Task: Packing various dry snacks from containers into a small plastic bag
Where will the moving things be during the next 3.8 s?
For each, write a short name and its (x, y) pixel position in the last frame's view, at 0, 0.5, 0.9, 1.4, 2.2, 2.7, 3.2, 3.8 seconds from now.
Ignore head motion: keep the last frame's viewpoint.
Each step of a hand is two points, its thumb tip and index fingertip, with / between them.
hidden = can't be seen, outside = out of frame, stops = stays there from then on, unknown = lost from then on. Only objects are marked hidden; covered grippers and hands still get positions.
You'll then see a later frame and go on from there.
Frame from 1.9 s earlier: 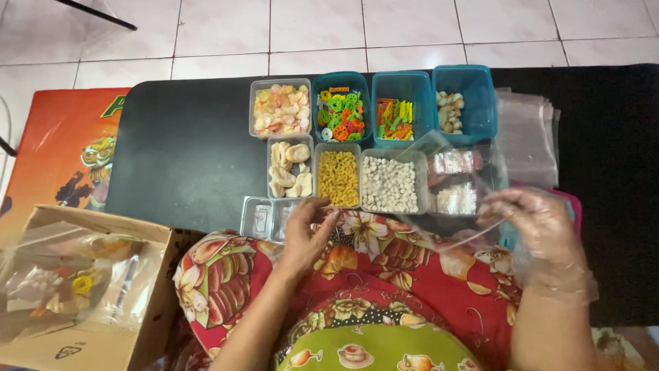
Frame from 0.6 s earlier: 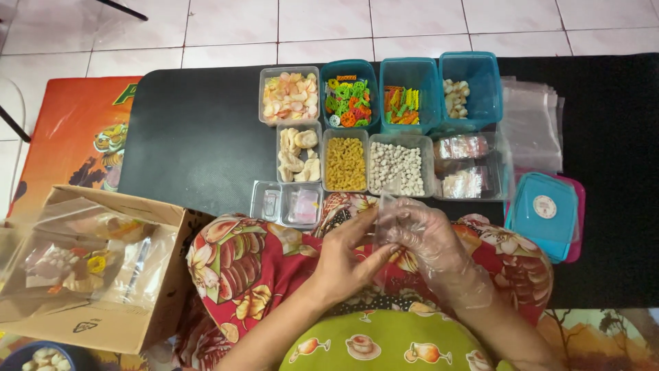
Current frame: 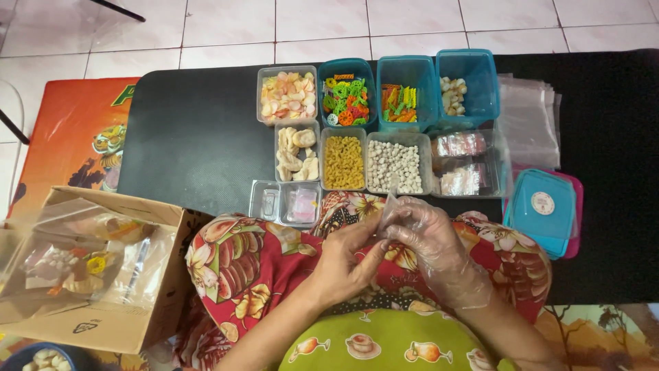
small clear plastic bag: (387, 214) (392, 188) (354, 198) (353, 184) (349, 204) (354, 192) (350, 184) (345, 181)
left hand: (391, 244)/(394, 217) (375, 239)/(371, 237) (379, 231)/(370, 238) (367, 224)/(359, 229) (372, 221)/(367, 226) (365, 222)/(347, 193) (357, 194)/(358, 191) (390, 218)/(388, 214)
right hand: (385, 230)/(386, 223) (379, 230)/(386, 229) (378, 216)/(385, 223) (389, 208)/(385, 212) (370, 208)/(372, 223) (383, 203)/(377, 203) (399, 230)/(380, 224) (378, 211)/(374, 224)

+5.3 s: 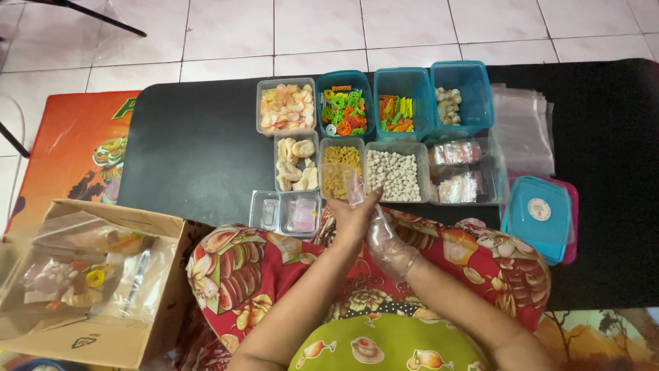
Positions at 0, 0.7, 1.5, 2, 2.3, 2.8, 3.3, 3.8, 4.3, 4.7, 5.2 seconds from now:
small clear plastic bag: (355, 196) (365, 203) (365, 219) (365, 230) (368, 231) (370, 232) (372, 234) (376, 231) (378, 232) (378, 231) (371, 234)
left hand: (386, 193)/(333, 192) (403, 199)/(345, 196) (357, 186)/(327, 174) (346, 191)/(328, 195) (322, 192)/(317, 199) (329, 198)/(327, 202) (328, 201)/(328, 207) (337, 209)/(333, 218) (342, 200)/(337, 206) (335, 199)/(329, 213) (321, 194)/(318, 213)
right hand: (357, 214)/(350, 205) (381, 248)/(374, 217) (351, 239)/(342, 197) (330, 227)/(328, 210) (344, 218)/(333, 210) (354, 216)/(333, 206) (369, 220)/(337, 214) (365, 215)/(343, 214) (344, 216)/(329, 214) (352, 212)/(335, 213) (346, 215)/(330, 226)

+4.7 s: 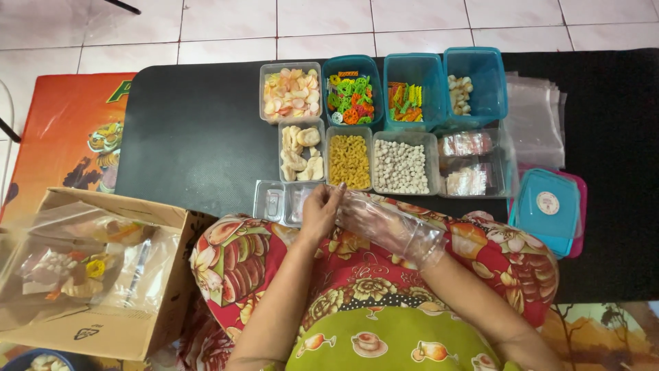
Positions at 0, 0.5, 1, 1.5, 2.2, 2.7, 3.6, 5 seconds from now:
small clear plastic bag: (387, 221) (381, 223) (377, 224) (376, 229) (373, 229) (369, 227) (304, 195) (232, 150)
left hand: (344, 186)/(338, 201) (330, 181)/(326, 201) (330, 181)/(327, 200) (335, 185)/(330, 199) (346, 184)/(324, 187) (344, 196)/(334, 185) (279, 171)/(283, 171) (208, 136)/(223, 141)
right hand: (362, 201)/(343, 201) (357, 204)/(339, 214) (358, 200)/(337, 208) (363, 207)/(341, 209) (365, 204)/(344, 202) (364, 211)/(347, 205) (368, 223)/(352, 207) (403, 147)/(400, 142)

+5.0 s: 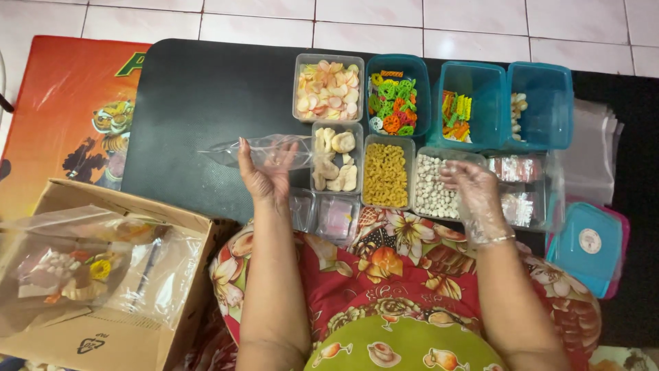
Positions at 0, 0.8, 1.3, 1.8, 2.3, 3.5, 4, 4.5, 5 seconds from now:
small clear plastic bag: (263, 154) (268, 152) (265, 154) (265, 151) (262, 150) (272, 145) stops
left hand: (240, 139)/(251, 140) (247, 143)/(263, 136) (243, 142)/(252, 139) (243, 139)/(254, 137) (242, 139)/(247, 139) (252, 132)/(255, 134) (255, 132)/(257, 133) stops
right hand: (452, 170)/(448, 162) (528, 116)/(529, 103) (516, 122)/(513, 120) (510, 127)/(512, 132) (512, 137)/(517, 137) (514, 134)/(517, 138) (504, 135)/(515, 135) (504, 132)/(511, 138) (510, 140)/(510, 136)

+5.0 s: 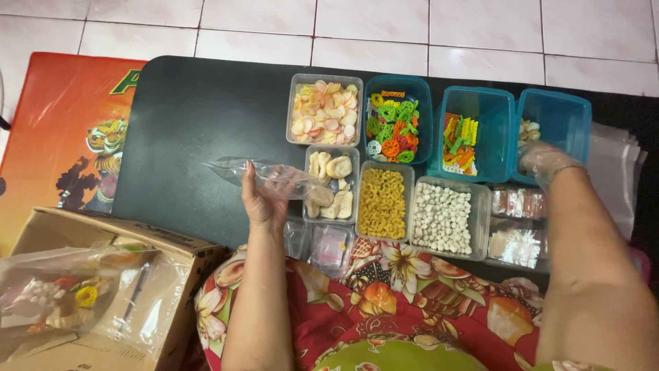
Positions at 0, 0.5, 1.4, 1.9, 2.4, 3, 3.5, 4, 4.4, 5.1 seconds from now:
handful of small beige puffed snacks: hidden (535, 146) (569, 141) (374, 181) (322, 156) (315, 162) (307, 171) (288, 180) (240, 186) (235, 188)
left hand: (249, 167)/(254, 164) (249, 167)/(253, 165) (255, 170)/(258, 165) (258, 171)/(267, 172) (252, 169)/(264, 174) (246, 169)/(265, 175) (251, 168)/(267, 173) (249, 167)/(268, 172) (245, 164)/(249, 181) (236, 164)/(250, 178)
right hand: (521, 171)/(521, 165) (528, 151)/(530, 145) (557, 135)/(565, 129) (365, 195)/(361, 179) (321, 165)/(310, 151) (307, 172)/(302, 147) (312, 174)/(293, 157) (298, 172)/(285, 159) (345, 167)/(335, 157) (335, 181)/(335, 179)

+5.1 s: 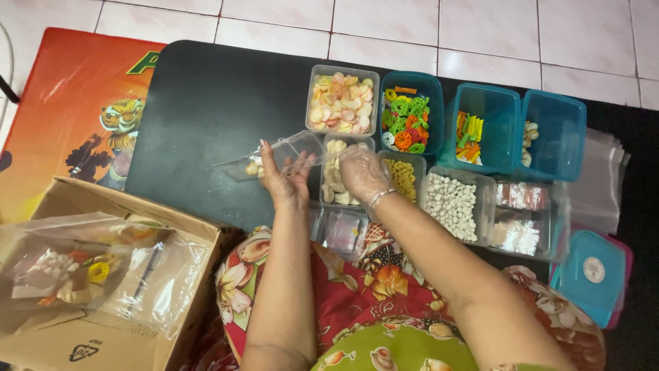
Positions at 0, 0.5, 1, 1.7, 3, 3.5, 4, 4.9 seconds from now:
small clear plastic bag: (278, 160) (276, 153) (243, 178) (257, 186) (285, 172) (281, 171) (290, 174) (349, 156)
handful of small beige puffed snacks: (255, 167) (280, 156) (261, 139) (261, 140) (271, 147) (264, 147) (253, 146) (324, 160)
flat oval cream cracker: hidden hidden hidden (387, 133) (315, 224) (321, 222) (372, 261) (430, 203)
left hand: (262, 141)/(267, 160) (248, 149)/(274, 141) (216, 180)/(294, 125) (220, 176)/(291, 128) (246, 170)/(297, 130) (245, 171)/(291, 126) (263, 179)/(281, 116) (260, 146)/(292, 138)
right hand: (350, 166)/(349, 164) (355, 160)/(354, 160) (360, 156)/(353, 151) (392, 138)/(389, 117) (341, 250)/(323, 234) (335, 248)/(324, 245) (361, 240)/(340, 211) (416, 177)/(409, 170)

